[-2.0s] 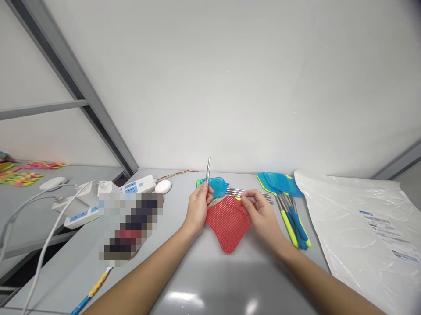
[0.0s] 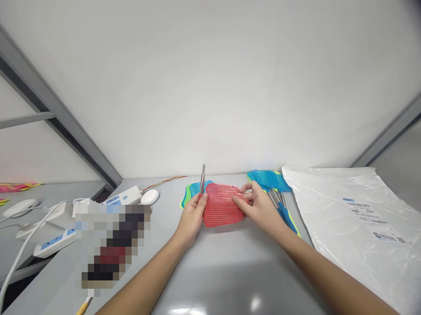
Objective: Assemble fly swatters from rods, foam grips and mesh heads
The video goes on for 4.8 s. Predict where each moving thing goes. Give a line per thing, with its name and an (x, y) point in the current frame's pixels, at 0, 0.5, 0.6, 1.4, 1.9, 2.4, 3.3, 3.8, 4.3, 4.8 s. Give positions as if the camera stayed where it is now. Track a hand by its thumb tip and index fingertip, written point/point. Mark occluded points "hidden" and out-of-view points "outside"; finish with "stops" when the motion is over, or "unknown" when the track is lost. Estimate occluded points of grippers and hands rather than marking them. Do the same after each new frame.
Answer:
red mesh swatter head: (222, 206) (227, 216) (231, 195) (260, 170) (261, 169) (261, 170) (258, 172) (253, 171) (255, 172) (228, 157)
telescopic metal rod with red grip: (201, 192) (204, 192) (206, 194) (223, 207) (222, 208) (222, 209) (223, 212) (225, 222) (226, 217) (230, 217)
left hand: (207, 195)/(214, 199) (209, 194)/(210, 208) (207, 193)/(210, 210) (226, 209)/(222, 221) (226, 210)/(223, 222) (228, 213)/(220, 224) (229, 214)/(224, 229) (229, 216)/(221, 234) (234, 215)/(226, 232) (226, 211)/(235, 222)
right hand: (236, 196)/(243, 194) (234, 208)/(233, 213) (242, 190)/(237, 194) (261, 173)/(256, 178) (261, 174)/(255, 187) (260, 175)/(253, 193) (255, 177)/(257, 191) (252, 178)/(254, 193) (250, 177)/(255, 196) (229, 204)/(228, 214)

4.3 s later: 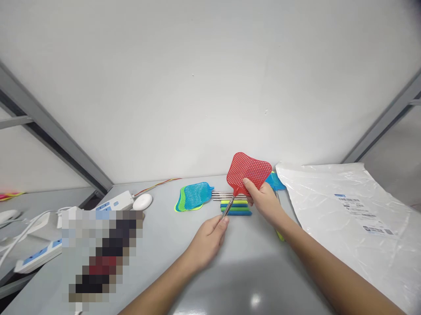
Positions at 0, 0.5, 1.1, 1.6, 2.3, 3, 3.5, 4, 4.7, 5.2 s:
red mesh swatter head: (248, 173) (221, 159) (162, 182) (166, 183) (170, 181) (168, 187) (166, 187) (169, 194) (168, 207) (164, 209)
telescopic metal rod with red grip: (221, 220) (224, 220) (208, 221) (207, 222) (212, 212) (211, 210) (211, 210) (212, 214) (218, 206) (219, 208)
left hand: (229, 217)/(222, 235) (220, 214)/(230, 224) (168, 190)/(184, 193) (176, 189)/(189, 191) (189, 193)/(200, 195) (207, 202)/(220, 202) (204, 202)/(219, 204) (184, 196)/(203, 199) (227, 237)/(222, 250) (202, 215)/(198, 216)
right hand: (244, 178)/(249, 197) (223, 207)/(223, 217) (209, 228)/(212, 233) (210, 221)/(209, 237) (215, 217)/(217, 227) (218, 216)/(215, 216) (218, 218)/(215, 219) (217, 219)/(218, 217) (226, 207)/(225, 211) (227, 208)/(229, 210)

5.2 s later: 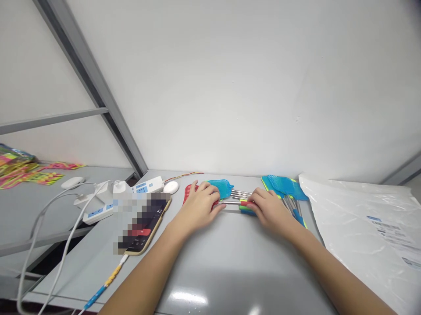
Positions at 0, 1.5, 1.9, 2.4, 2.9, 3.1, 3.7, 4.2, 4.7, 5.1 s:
red mesh swatter head: (192, 193) (202, 213) (192, 206) (191, 206) (179, 206) (173, 212) (159, 193) (152, 200) (144, 195) (136, 208)
telescopic metal rod with red grip: (240, 203) (244, 221) (255, 217) (254, 211) (249, 208) (245, 210) (239, 202) (236, 204) (232, 201) (226, 207)
left hand: (225, 205)/(220, 206) (216, 221)/(220, 223) (228, 216)/(223, 221) (223, 210)/(227, 218) (232, 209)/(234, 211) (230, 212)/(235, 218) (210, 199)/(214, 206) (232, 205)/(232, 207) (224, 200)/(222, 205) (231, 206)/(236, 209)
right hand: (248, 204)/(248, 207) (246, 222)/(251, 232) (244, 217)/(248, 223) (247, 210)/(251, 217) (246, 210)/(248, 214) (243, 212)/(246, 217) (249, 205)/(251, 210) (249, 206)/(252, 210) (251, 203)/(254, 208) (244, 209)/(249, 212)

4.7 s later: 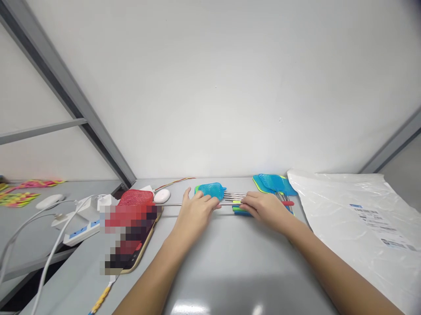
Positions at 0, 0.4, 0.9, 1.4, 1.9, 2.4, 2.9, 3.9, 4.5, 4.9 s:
red mesh swatter head: (132, 208) (122, 223) (115, 208) (106, 199) (118, 204) (84, 188) (73, 182) (44, 192) (50, 194) (47, 184)
telescopic metal rod with red grip: (224, 205) (219, 211) (217, 205) (215, 196) (235, 193) (209, 193) (197, 190) (184, 194) (178, 193) (170, 191)
left hand: (216, 204)/(215, 209) (224, 210)/(229, 212) (219, 205)/(223, 210) (204, 197)/(206, 200) (224, 195)/(227, 195) (218, 195)/(224, 196) (204, 191)/(206, 194) (217, 194)/(218, 195) (215, 193)/(215, 191) (212, 192)/(215, 192)
right hand: (243, 205)/(246, 209) (236, 212)/(242, 214) (241, 207)/(244, 210) (255, 196)/(255, 200) (274, 190)/(271, 195) (251, 196)/(250, 199) (253, 194)/(251, 197) (252, 195)/(252, 197) (257, 192)/(256, 193) (255, 192)/(256, 194)

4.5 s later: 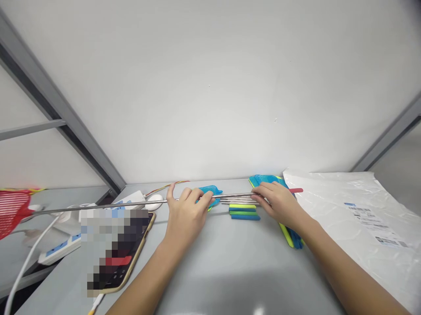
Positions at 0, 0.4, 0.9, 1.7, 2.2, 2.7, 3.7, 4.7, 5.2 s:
red mesh swatter head: (12, 212) (7, 200) (28, 198) (53, 195) (56, 202) (94, 190) (152, 198) (171, 197) (185, 209)
telescopic metal rod with red grip: (171, 200) (162, 199) (153, 205) (212, 192) (217, 197) (237, 188) (293, 197) (307, 196) (321, 201)
left hand: (211, 198)/(211, 197) (208, 198)/(211, 198) (210, 197)/(212, 196) (201, 193)/(203, 190) (212, 198)/(215, 195) (193, 190)/(193, 186) (206, 198)/(205, 196) (205, 199)/(203, 202) (218, 208)/(219, 211)
right hand: (255, 196)/(253, 196) (253, 196)/(254, 197) (255, 191)/(257, 194) (254, 196)/(264, 196) (248, 198)/(252, 200) (261, 189)/(265, 193) (253, 197)/(260, 200) (254, 197)/(257, 200) (246, 206)/(251, 210)

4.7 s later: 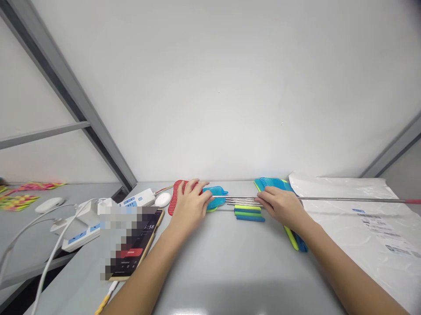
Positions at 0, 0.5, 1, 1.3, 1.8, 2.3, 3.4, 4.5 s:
red mesh swatter head: (180, 194) (193, 206) (213, 210) (210, 207) (216, 210) (197, 199) (194, 198) (180, 193)
telescopic metal rod with red grip: (312, 199) (327, 203) (330, 208) (328, 208) (329, 207) (305, 201) (316, 196) (295, 194)
left hand: (211, 198)/(210, 201) (224, 207)/(225, 210) (223, 203)/(226, 191) (208, 188)/(206, 186) (214, 191)/(211, 195) (197, 181)/(194, 184) (193, 179)/(191, 184) (207, 198)/(209, 201)
right hand: (259, 197)/(263, 201) (251, 206)/(256, 210) (245, 212)/(251, 215) (248, 207)/(255, 212) (249, 209)/(255, 214) (255, 201)/(257, 204) (264, 198)/(265, 200) (264, 196)/(267, 199)

